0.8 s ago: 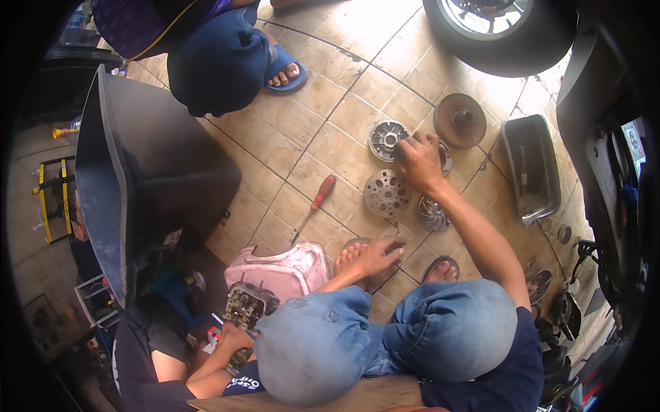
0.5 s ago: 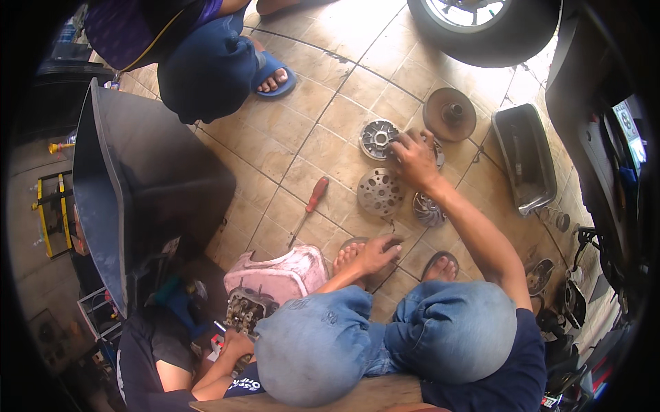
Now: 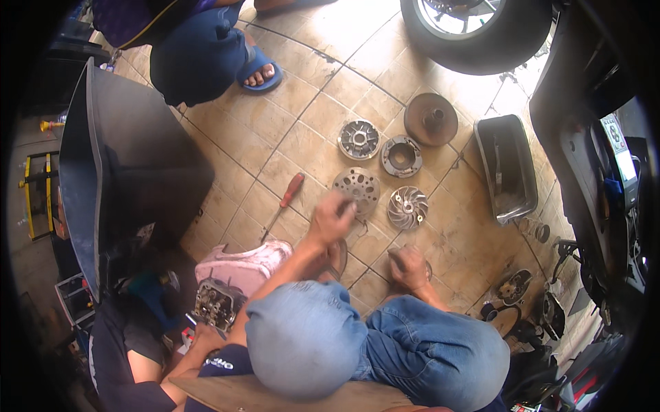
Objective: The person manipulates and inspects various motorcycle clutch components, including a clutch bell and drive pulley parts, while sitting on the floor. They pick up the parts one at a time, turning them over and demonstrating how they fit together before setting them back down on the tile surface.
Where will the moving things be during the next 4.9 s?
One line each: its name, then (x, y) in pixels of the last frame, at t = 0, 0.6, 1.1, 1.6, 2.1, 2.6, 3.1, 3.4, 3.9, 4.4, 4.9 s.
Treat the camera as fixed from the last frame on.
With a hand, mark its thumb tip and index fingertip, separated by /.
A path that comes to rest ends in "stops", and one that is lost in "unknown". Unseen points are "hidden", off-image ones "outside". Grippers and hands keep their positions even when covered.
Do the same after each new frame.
small metal roller weight: hidden hidden hidden hidden hidden hidden hidden hidden (360, 138) (384, 184) (423, 240)
left hand: (357, 209)/(355, 195) (361, 158)/(362, 146) (362, 154)/(367, 140) (370, 157)/(363, 137) (372, 166)/(362, 144) (375, 172)/(367, 151) (366, 157)/(367, 147) (354, 154)/(362, 147) (354, 149)/(358, 143) (379, 186)/(379, 182) (378, 236)/(380, 232)
right hand: (393, 254)/(392, 249) (394, 254)/(394, 247) (395, 254)/(395, 247) (395, 253)/(394, 247) (394, 253)/(394, 246) (394, 252)/(395, 247) (390, 253)/(392, 246) (385, 251)/(387, 245) (387, 246)/(388, 239) (394, 220)/(404, 202) (419, 245)/(426, 237)

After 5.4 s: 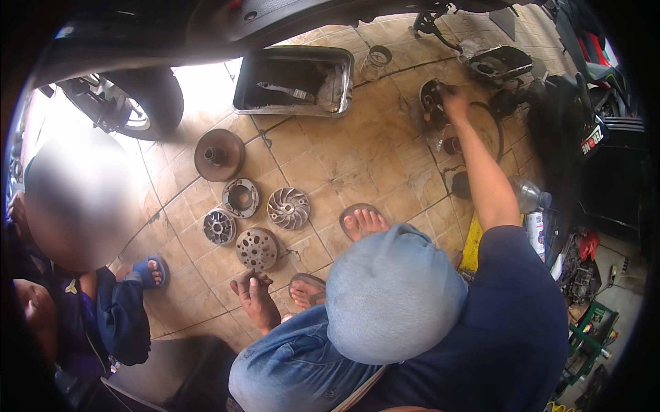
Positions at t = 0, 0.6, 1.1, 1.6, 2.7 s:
left hand: (251, 280)/(252, 270) (270, 273)/(269, 265) (272, 267)/(272, 252) (281, 266)/(307, 247) (277, 268)/(304, 251)
right hand: (435, 87)/(439, 86) (403, 116)/(408, 119) (317, 232)/(310, 218) (323, 231)/(315, 219) (323, 218)/(315, 204)

